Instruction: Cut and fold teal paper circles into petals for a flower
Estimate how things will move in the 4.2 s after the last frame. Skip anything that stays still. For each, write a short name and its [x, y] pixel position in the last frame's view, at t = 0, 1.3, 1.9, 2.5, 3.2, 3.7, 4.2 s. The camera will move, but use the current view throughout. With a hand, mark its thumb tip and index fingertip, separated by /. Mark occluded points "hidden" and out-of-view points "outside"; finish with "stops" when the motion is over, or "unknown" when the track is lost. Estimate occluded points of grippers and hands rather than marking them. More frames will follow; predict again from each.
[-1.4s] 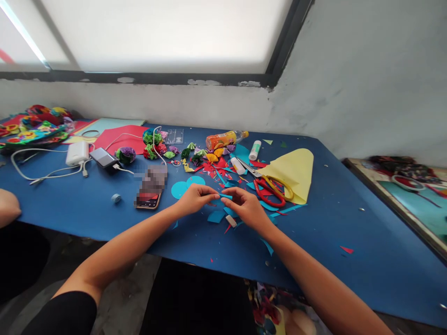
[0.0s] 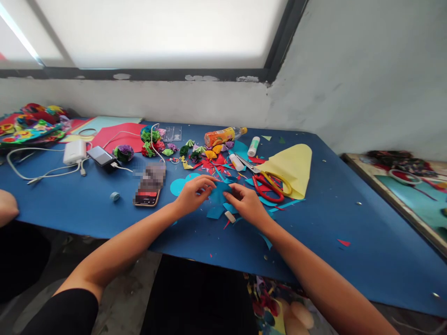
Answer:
left hand: [214, 188]/[216, 189] [219, 200]/[223, 190] [219, 202]/[223, 191] [218, 189]/[217, 189] [223, 197]/[222, 192] [220, 191]/[218, 189] [222, 197]/[222, 194]
right hand: [223, 192]/[224, 195] [221, 197]/[220, 194] [222, 196]/[221, 190] [218, 194]/[215, 196] [220, 199]/[221, 206] [222, 194]/[218, 192] [224, 196]/[219, 194]

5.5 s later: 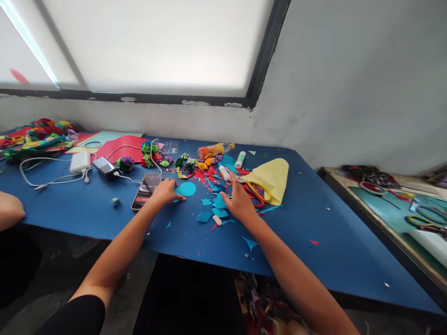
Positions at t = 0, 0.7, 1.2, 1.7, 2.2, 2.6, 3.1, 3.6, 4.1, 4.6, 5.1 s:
teal paper circle: [176, 190] [182, 188] [210, 192] [209, 188] [209, 189] stops
left hand: [183, 197]/[176, 186] [184, 191]/[180, 185] [214, 191]/[212, 189] [213, 192]/[210, 188] [212, 192]/[211, 189] [212, 201]/[215, 198] [208, 200]/[212, 180] [211, 197]/[212, 188] [211, 196]/[206, 191] [207, 184]/[211, 188] [212, 195]/[210, 190]
right hand: [222, 191]/[227, 170] [215, 195]/[215, 182] [208, 197]/[211, 189] [215, 190]/[215, 189] [215, 190]/[215, 190] [215, 195]/[211, 194] [220, 198]/[209, 191] [214, 192]/[212, 186] [212, 197]/[211, 190] [219, 191]/[213, 189] [213, 194]/[212, 187]

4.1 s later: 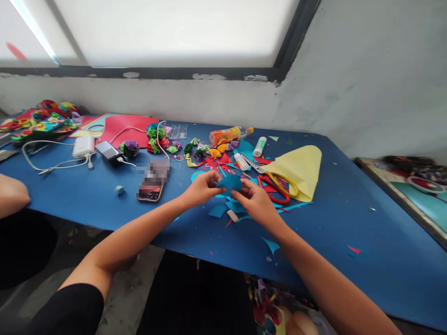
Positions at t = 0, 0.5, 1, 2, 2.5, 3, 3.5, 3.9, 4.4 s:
left hand: [228, 189]/[222, 184] [225, 176]/[229, 180] [230, 189]/[227, 182] [229, 185]/[226, 183] [222, 183]/[230, 186] [224, 186]/[228, 183] [229, 190]/[225, 186] [228, 188]/[230, 176] [227, 190]/[231, 179]
right hand: [229, 191]/[228, 182] [239, 185]/[230, 181] [232, 187]/[230, 179] [229, 188]/[226, 182] [237, 181]/[228, 180] [225, 192]/[226, 183] [234, 183]/[237, 191] [232, 187]/[233, 187] [232, 189]/[230, 187]

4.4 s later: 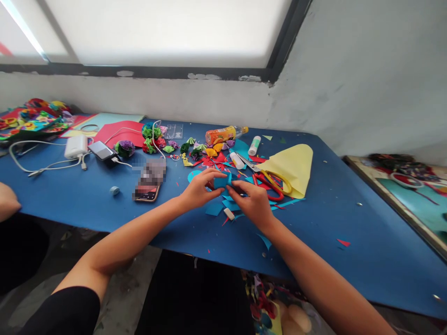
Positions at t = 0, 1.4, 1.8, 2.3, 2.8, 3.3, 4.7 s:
left hand: [224, 188]/[227, 178] [220, 181]/[223, 176] [218, 180]/[222, 174] [220, 186]/[227, 183] [220, 188]/[226, 182] [222, 176]/[223, 177] [224, 184]/[227, 184]
right hand: [228, 187]/[226, 186] [229, 184]/[236, 193] [227, 186]/[226, 187] [228, 187]/[226, 189] [228, 188]/[225, 181] [228, 182]/[225, 180] [226, 184]/[225, 184]

